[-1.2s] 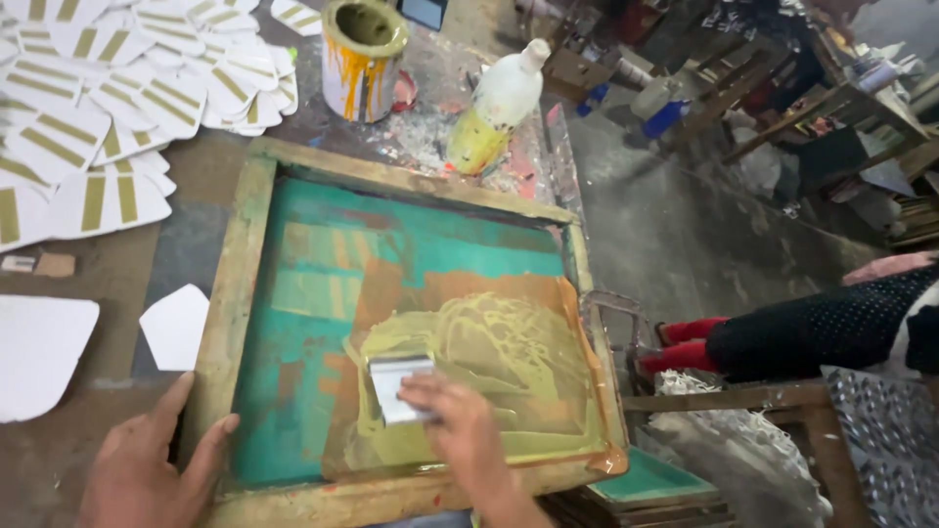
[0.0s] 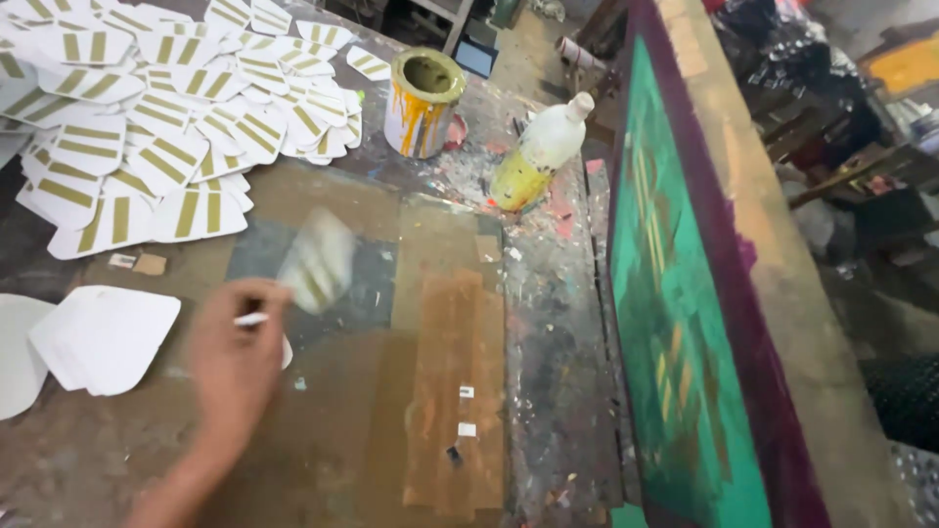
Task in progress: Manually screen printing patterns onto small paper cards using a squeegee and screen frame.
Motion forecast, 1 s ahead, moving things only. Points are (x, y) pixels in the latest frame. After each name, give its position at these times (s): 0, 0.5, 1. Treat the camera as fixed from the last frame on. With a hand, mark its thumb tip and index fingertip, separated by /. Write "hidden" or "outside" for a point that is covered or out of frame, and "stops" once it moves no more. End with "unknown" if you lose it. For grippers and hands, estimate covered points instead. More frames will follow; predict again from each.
white card with gold stripes: (318, 261) (224, 192) (224, 192)
blank white card: (283, 352) (439, 382) (464, 404)
left hand: (300, 305)/(288, 302) (458, 477)/(450, 397) (416, 472)/(412, 382)

